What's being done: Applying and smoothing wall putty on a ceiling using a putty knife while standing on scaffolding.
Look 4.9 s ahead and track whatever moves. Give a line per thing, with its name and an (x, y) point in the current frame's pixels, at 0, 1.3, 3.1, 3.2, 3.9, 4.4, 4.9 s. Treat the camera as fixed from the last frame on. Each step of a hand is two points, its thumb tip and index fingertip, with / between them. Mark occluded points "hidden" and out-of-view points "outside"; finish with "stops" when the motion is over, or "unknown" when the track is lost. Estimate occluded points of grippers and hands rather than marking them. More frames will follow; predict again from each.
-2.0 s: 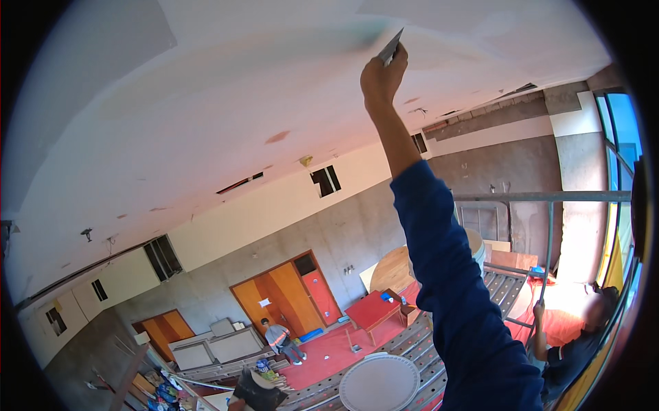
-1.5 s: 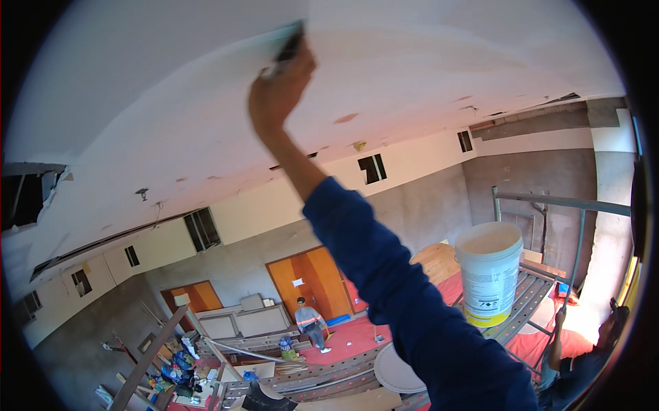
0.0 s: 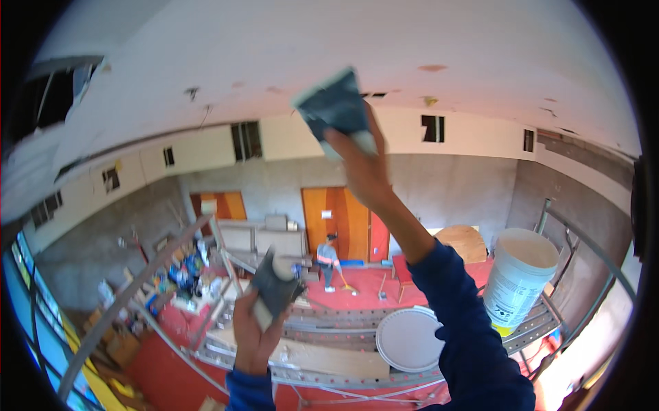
steel putty scraper with pale grip: (336, 111) (490, 118) (543, 16) (510, 7) (522, 17) outside (347, 228)
steel putty scraper with pale grip: (274, 289) (308, 301) hidden hidden hidden hidden (284, 262)
left hand: (250, 287)/(264, 275) (304, 306)/(305, 293) (254, 338)/(252, 330) (254, 340)/(252, 332) (249, 363)/(249, 356) (210, 371)/(215, 366) (263, 264)/(277, 255)
right hand: (331, 127)/(339, 94) (488, 128)/(499, 114) (534, 28)/(563, 36) (498, 23)/(534, 19) (502, 13)/(535, 21) outside (351, 250)/(343, 216)

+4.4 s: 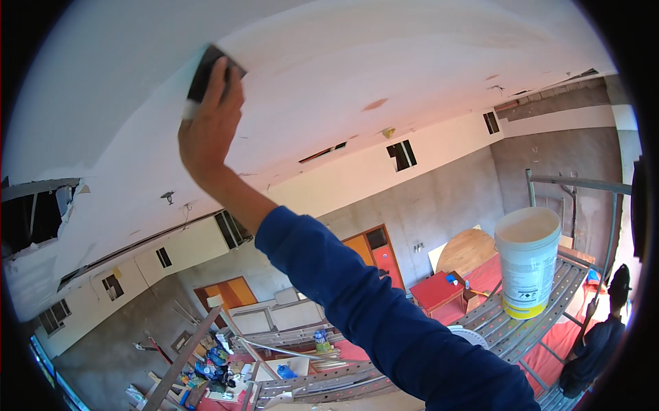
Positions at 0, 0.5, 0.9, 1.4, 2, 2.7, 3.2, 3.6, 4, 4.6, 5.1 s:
steel putty scraper with pale grip: (210, 77) (342, 291) (427, 327) (544, 258) (520, 232) (522, 261) (517, 269) (512, 276) (510, 268) (529, 189) (531, 203)
steel putty scraper with pale grip: hidden (296, 337) (391, 340) (395, 404) (432, 388) (449, 389) (442, 398) (445, 397) (459, 371) (513, 222) (521, 219)
left hand: outside (278, 344)/(288, 333) (365, 345)/(375, 335) (383, 395)/(392, 391) (419, 381)/(425, 376) (436, 385)/(438, 381) (429, 394)/(432, 390) (431, 394)/(436, 389) (447, 366)/(446, 362) (503, 222)/(504, 218) (511, 219)/(512, 214)
right hand: (204, 105)/(233, 56) (352, 309)/(335, 282) (438, 328)/(416, 319) (548, 264)/(545, 255) (525, 228)/(516, 226) (510, 259)/(509, 262) (510, 266)/(510, 267) (507, 269)/(506, 273) (509, 263)/(504, 267) (536, 191)/(531, 187) (539, 204)/(530, 200)

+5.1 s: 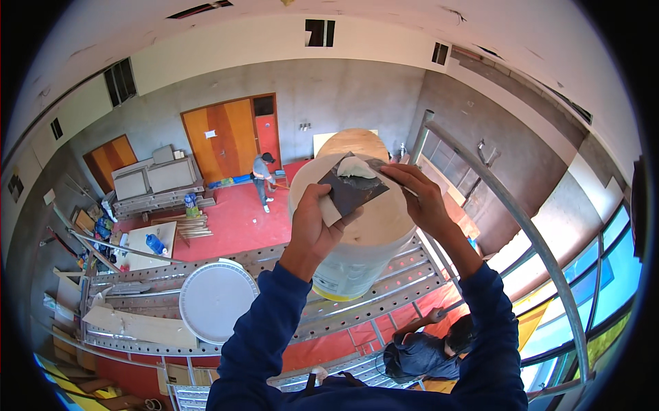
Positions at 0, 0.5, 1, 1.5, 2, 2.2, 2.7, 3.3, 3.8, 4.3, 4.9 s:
steel putty scraper with pale grip: (389, 174) (357, 207) (325, 218) (344, 209) (399, 163) (409, 163) (381, 168) (280, 212) (184, 316) (182, 327) (141, 322)
steel putty scraper with pale grip: (349, 188) (276, 235) (242, 272) (255, 262) (332, 195) (350, 185) (337, 191) (234, 256) (131, 316) (157, 327) (127, 333)
left hand: (326, 181)/(340, 170) (250, 225)/(265, 218) (215, 267)/(230, 256) (231, 256)/(243, 245) (308, 188)/(320, 181) (327, 179)/(341, 171) (310, 186)/(326, 170) (212, 255)/(226, 243) (118, 317)/(122, 305) (151, 343)/(150, 324) (114, 334)/(122, 324)
right hand: (404, 183)/(389, 168) (359, 196)/(351, 187) (322, 218)/(321, 216) (345, 204)/(338, 199) (408, 167)/(400, 156) (415, 169)/(407, 155) (396, 168)/(389, 156) (290, 213)/(287, 202) (188, 312)/(184, 297) (181, 322)/(181, 313) (149, 331)/(140, 308)

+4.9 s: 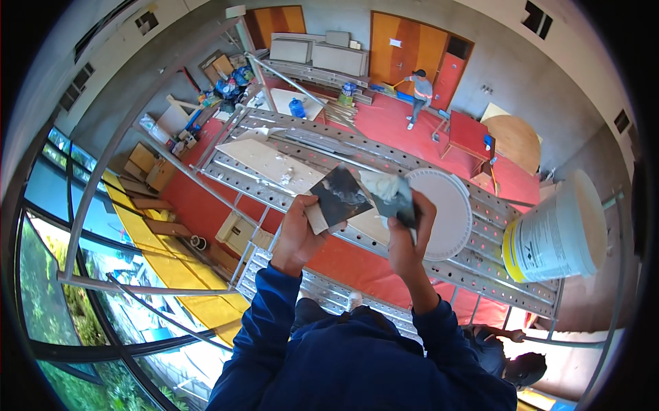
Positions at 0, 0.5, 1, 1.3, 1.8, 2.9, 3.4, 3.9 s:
steel putty scraper with pale grip: (392, 200) (360, 186) (345, 203) (366, 190) (371, 187) (600, 110) hidden hidden
steel putty scraper with pale grip: (336, 198) (278, 181) (282, 177) (308, 148) (331, 116) (298, 129) hidden hidden
left hand: (313, 191)/(332, 183) (258, 174)/(277, 168) (268, 184)/(277, 173) (300, 163)/(298, 145) (309, 103)/(325, 99) (285, 139)/(295, 129) (230, 152)/(229, 149) (223, 179)/(226, 176)
right hand: (395, 215)/(410, 185) (367, 194)/(367, 173) (350, 206)/(354, 192) (372, 201)/(373, 184) (377, 203)/(391, 179) (598, 118)/(611, 114) unknown

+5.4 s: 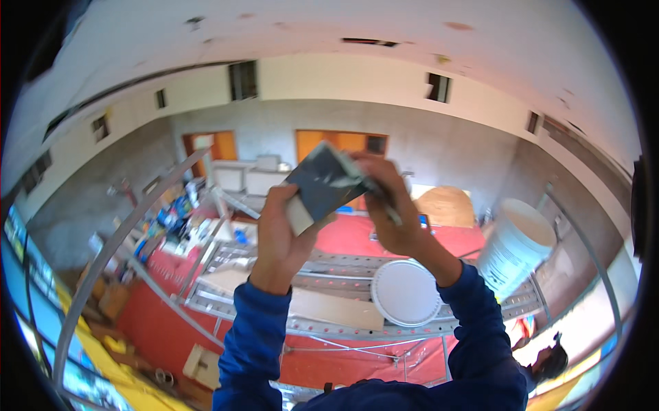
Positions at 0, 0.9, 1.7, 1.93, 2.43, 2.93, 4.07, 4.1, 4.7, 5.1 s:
steel putty scraper with pale grip: (379, 193) (595, 70) outside outside (309, 79) (466, 103) outside outside (322, 185) (483, 106)
steel putty scraper with pale grip: (322, 185) (268, 241) (177, 313) (161, 326) (227, 202) (313, 205) (192, 312) (191, 312) (270, 193) (303, 229)
left hand: (288, 185)/(308, 176) (270, 271)/(247, 246) (159, 331)/(170, 318) (143, 345)/(153, 330) (201, 202)/(218, 193) (293, 211)/(296, 195) (172, 330)/(181, 316) (171, 330)/(179, 315) (245, 192)/(264, 180) (276, 224)/(297, 210)
right hand: (371, 194)/(363, 162) (586, 65)/(599, 68) outside outside (318, 106)/(327, 55) (465, 113)/(469, 93) outside outside (325, 189)/(312, 153) (484, 114)/(489, 99)

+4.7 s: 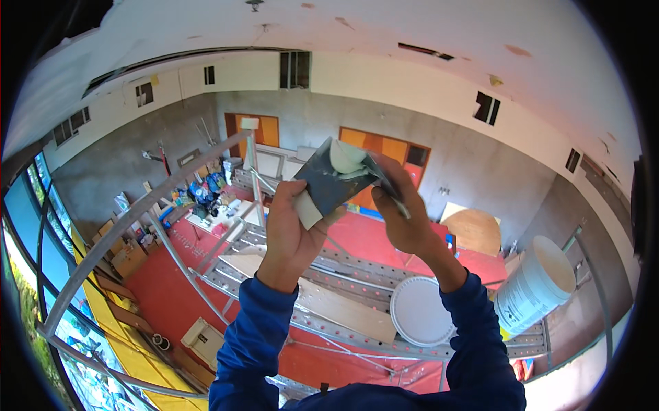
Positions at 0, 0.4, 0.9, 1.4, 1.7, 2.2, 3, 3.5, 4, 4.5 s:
steel putty scraper with pale grip: (385, 183) (543, 138) hidden outside outside (451, 168) hidden hidden hidden (531, 11)
steel putty scraper with pale grip: (331, 180) (353, 224) (306, 226) (229, 263) (226, 242) (343, 176) (338, 194) (305, 215) (212, 246) (200, 252)
left hand: (304, 174)/(326, 166) (328, 213)/(351, 203) (296, 238)/(292, 224) (203, 272)/(216, 263) (202, 241)/(213, 230) (324, 176)/(359, 168) (316, 206)/(328, 201) (286, 235)/(287, 221) (189, 265)/(201, 252) (182, 267)/(194, 249)
right hand: (386, 188)/(382, 149) (542, 146)/(549, 132) unknown

